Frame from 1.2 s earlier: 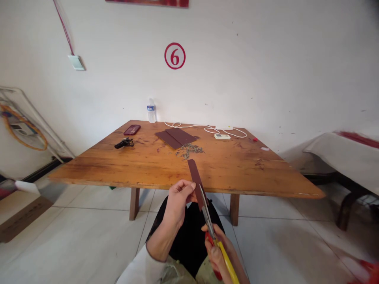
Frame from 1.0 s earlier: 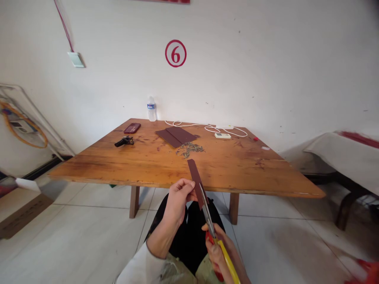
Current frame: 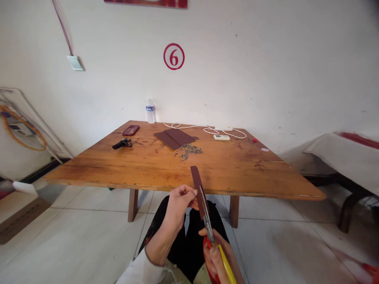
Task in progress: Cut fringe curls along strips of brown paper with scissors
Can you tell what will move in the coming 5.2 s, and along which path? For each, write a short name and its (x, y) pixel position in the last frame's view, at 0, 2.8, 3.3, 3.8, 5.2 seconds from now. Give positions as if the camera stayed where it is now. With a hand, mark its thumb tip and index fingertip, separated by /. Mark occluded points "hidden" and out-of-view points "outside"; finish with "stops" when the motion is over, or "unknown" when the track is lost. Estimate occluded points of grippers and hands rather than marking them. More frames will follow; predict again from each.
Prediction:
red and yellow scissors: (213, 241) hidden hidden (203, 186) (211, 175)
brown paper strip: (198, 190) (196, 165) (197, 167) (195, 169) (191, 163)
left hand: (204, 188)/(195, 198) (197, 161)/(192, 164) (196, 163)/(192, 166) (196, 163)/(191, 166) (195, 156)/(188, 161)

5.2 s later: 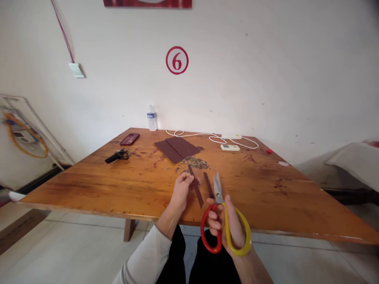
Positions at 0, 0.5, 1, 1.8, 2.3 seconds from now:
red and yellow scissors: (221, 206) (211, 227) (208, 255) outside outside
brown paper strip: (195, 185) (196, 207) (187, 229) (193, 243) (205, 256)
left hand: (199, 177)/(192, 182) (202, 197)/(193, 205) (193, 232)/(183, 237) (204, 250)/(188, 252) (219, 277)/(204, 280)
right hand: (226, 194)/(208, 202) (194, 226)/(196, 222) (196, 266)/(196, 268) outside outside

